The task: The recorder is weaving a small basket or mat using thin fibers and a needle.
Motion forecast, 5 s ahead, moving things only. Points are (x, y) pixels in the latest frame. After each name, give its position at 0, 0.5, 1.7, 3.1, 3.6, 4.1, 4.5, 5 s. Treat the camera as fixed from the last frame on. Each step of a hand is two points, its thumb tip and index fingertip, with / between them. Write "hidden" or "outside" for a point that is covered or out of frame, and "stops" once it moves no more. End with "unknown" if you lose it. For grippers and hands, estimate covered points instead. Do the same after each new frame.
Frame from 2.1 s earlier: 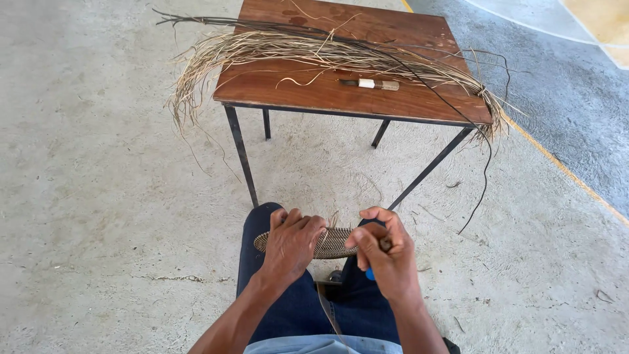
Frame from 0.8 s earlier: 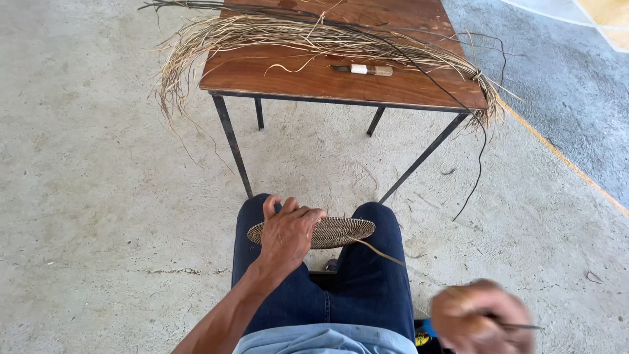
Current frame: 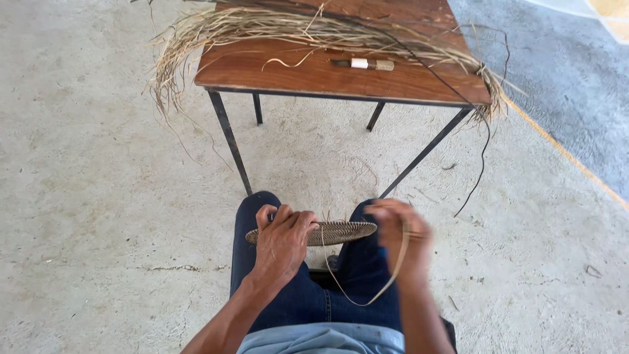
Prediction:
oval woven mat: (312, 234) (311, 235) (312, 229) (315, 222) (313, 231) (310, 233) stops
thin pale weaving fiber: (374, 299) (379, 292) (365, 173) (297, 255) (308, 300) (328, 245) (354, 269) (351, 268)
blue-handled awl needle: (420, 259) (351, 223) hidden hidden hidden (349, 211) (350, 217) (345, 221)
left hand: (317, 227)/(315, 218) (312, 233)/(312, 226) (310, 218)/(313, 211) (309, 205)/(322, 196) (308, 209)/(310, 203) (294, 224)/(306, 203) (297, 228)/(307, 203) (299, 230)/(307, 207)
right hand: (399, 212)/(389, 210) (329, 218)/(326, 214) (330, 214)/(330, 211) (290, 312)/(287, 313) (342, 225)/(334, 212) (328, 199)/(328, 194) (327, 206)/(326, 203) (323, 213)/(323, 210)

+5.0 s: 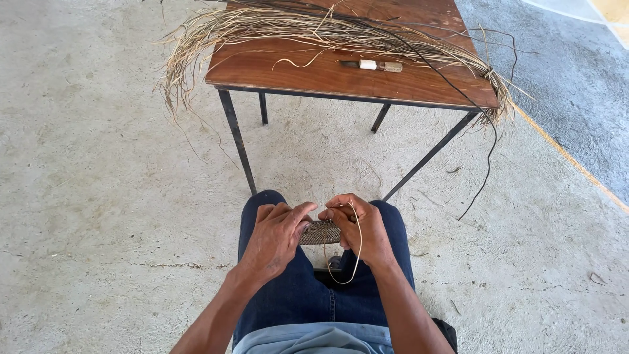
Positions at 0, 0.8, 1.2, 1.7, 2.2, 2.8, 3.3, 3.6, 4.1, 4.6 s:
thin pale weaving fiber: (357, 265) (349, 267) (354, 264) (357, 263) (365, 251) (358, 173) (352, 157) (318, 169) (327, 156) (312, 220)
blue-handled awl needle: (352, 219) (348, 227) (344, 229) (344, 229) (346, 230) (348, 216) (349, 204) (336, 226) hidden hidden
left hand: (306, 227)/(315, 204) (305, 230)/(293, 214) (298, 233)/(285, 231) (301, 233)/(286, 237) (305, 226)/(314, 212) (314, 224)/(316, 215) (310, 221)/(327, 210) (310, 210)/(324, 197) (309, 201)/(321, 190) (312, 199)/(322, 190)
right hand: (330, 210)/(330, 208) (327, 225)/(328, 214) (322, 222)/(329, 217) (316, 222)/(329, 216) (328, 223)/(330, 216) (332, 217)/(333, 214) (328, 201)/(329, 198) (324, 215)/(327, 206) (320, 224)/(322, 221) (311, 245)/(303, 241)

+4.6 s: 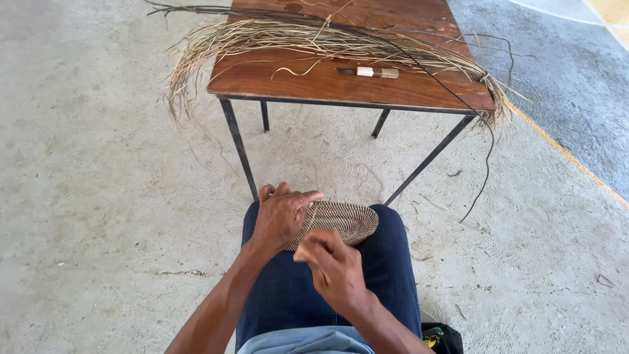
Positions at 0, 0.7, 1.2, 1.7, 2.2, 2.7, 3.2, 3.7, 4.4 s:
oval woven mat: (316, 225) (316, 229) (318, 233) (316, 240) (315, 239) (315, 239) (316, 232) stops
thin pale weaving fiber: (310, 224) (327, 215) (333, 237) (340, 223) (340, 226) (335, 227) (338, 216) (335, 199) (349, 191)
blue-handled awl needle: hidden (343, 224) (364, 218) (349, 216) (348, 219) (343, 221) (357, 240) stops
left hand: (310, 203)/(320, 194) (307, 206)/(319, 195) (313, 216)/(323, 205) (313, 227)/(317, 217) (314, 230)/(314, 223) (314, 230)/(315, 224) (314, 217)/(314, 212) stops
right hand: (309, 249)/(301, 245) (328, 209)/(322, 203) (345, 203)/(346, 189) (328, 207)/(330, 197) (326, 215)/(325, 200) (322, 221)/(318, 199) (333, 230)/(354, 206) (317, 226)/(320, 218) (340, 222)/(335, 218)

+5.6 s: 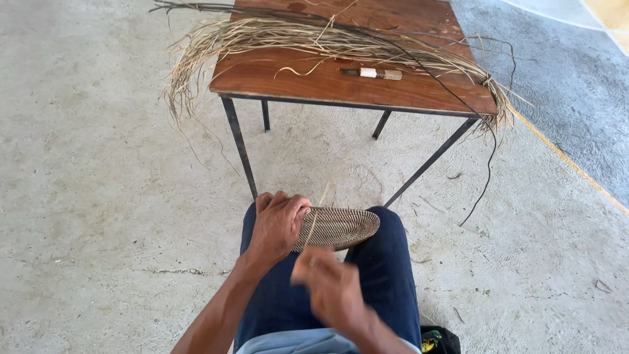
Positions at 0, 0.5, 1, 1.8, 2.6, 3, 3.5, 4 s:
thin pale weaving fiber: (312, 228) (332, 193) (314, 240) (334, 225) (323, 218) (333, 199) (328, 212) (327, 180)
blue-handled awl needle: hidden hidden (348, 273) (348, 216) (343, 215) hidden hidden hidden
left hand: (308, 210)/(309, 207) (311, 215)/(310, 214) (311, 215)/(310, 213) (311, 231)/(312, 226) (314, 224)/(315, 218) (313, 217)/(314, 212) (315, 218)/(313, 218) (311, 223)/(322, 214)
right hand: (309, 275)/(301, 272) (318, 244)/(313, 233) (316, 248)/(323, 230) (330, 206)/(328, 203) (322, 215)/(321, 205) (320, 228)/(322, 220) (324, 230)/(323, 224) (326, 185)/(323, 185)

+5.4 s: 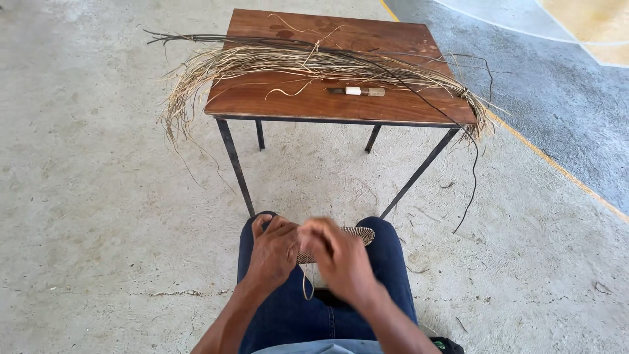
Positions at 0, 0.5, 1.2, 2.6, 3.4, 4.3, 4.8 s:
thin pale weaving fiber: (307, 293) (326, 247) (319, 246) (320, 221) (321, 199) (301, 187) (287, 282)
blue-handled awl needle: hidden (334, 229) (333, 229) (324, 264) hidden hidden (318, 334)
left hand: (300, 237)/(310, 230) (301, 242)/(302, 234) (303, 245)/(303, 235) (305, 235)/(304, 230) (303, 235)/(304, 232) (294, 227)/(306, 215) (291, 225)/(304, 214)
right hand: (306, 242)/(305, 233) (313, 223)/(312, 217) (312, 228)/(311, 224) (314, 245)/(313, 236) (313, 222)/(312, 221) (301, 243)/(298, 237) outside/(278, 350)

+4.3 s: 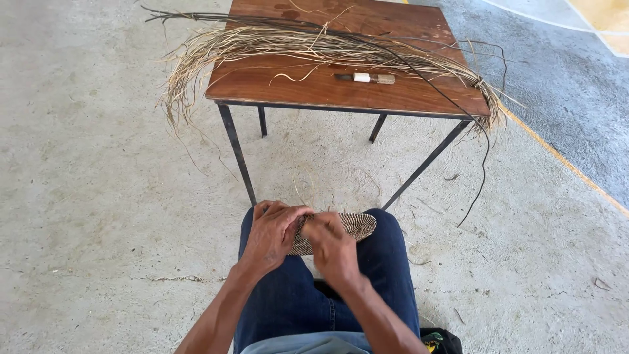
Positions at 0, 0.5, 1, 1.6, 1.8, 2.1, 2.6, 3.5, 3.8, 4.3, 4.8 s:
oval woven mat: (313, 233) (313, 232) (315, 242) (315, 247) (315, 246) (316, 244) (316, 242) (311, 246) (307, 245) (314, 244) (313, 243)
thin pale weaving fiber: (306, 182) (291, 277) (303, 281) (328, 248) (329, 248) (333, 254) (344, 249) (348, 265) (345, 279) (355, 263) (354, 253)
blue-handled awl needle: hidden (321, 330) (328, 280) (335, 232) (335, 232) (340, 231) (355, 257) hidden hidden hidden hidden
left hand: (298, 222)/(310, 210) (295, 219)/(308, 209) (290, 235)/(302, 222) (295, 243)/(297, 230) (296, 244)/(298, 232) (303, 241)/(303, 234) (314, 233)/(313, 226) (293, 245)/(305, 237) (293, 238)/(290, 235) (306, 244)/(299, 232) (307, 235)/(306, 226)
right hand: (305, 238)/(302, 232) (284, 350)/(280, 346) (325, 231)/(319, 218) (314, 230)/(314, 215) (314, 231)/(313, 223) (319, 224)/(312, 228) (324, 222)/(319, 228) (327, 248)/(321, 237) (328, 251)/(319, 243) (331, 243)/(324, 234) (328, 240)/(323, 229)

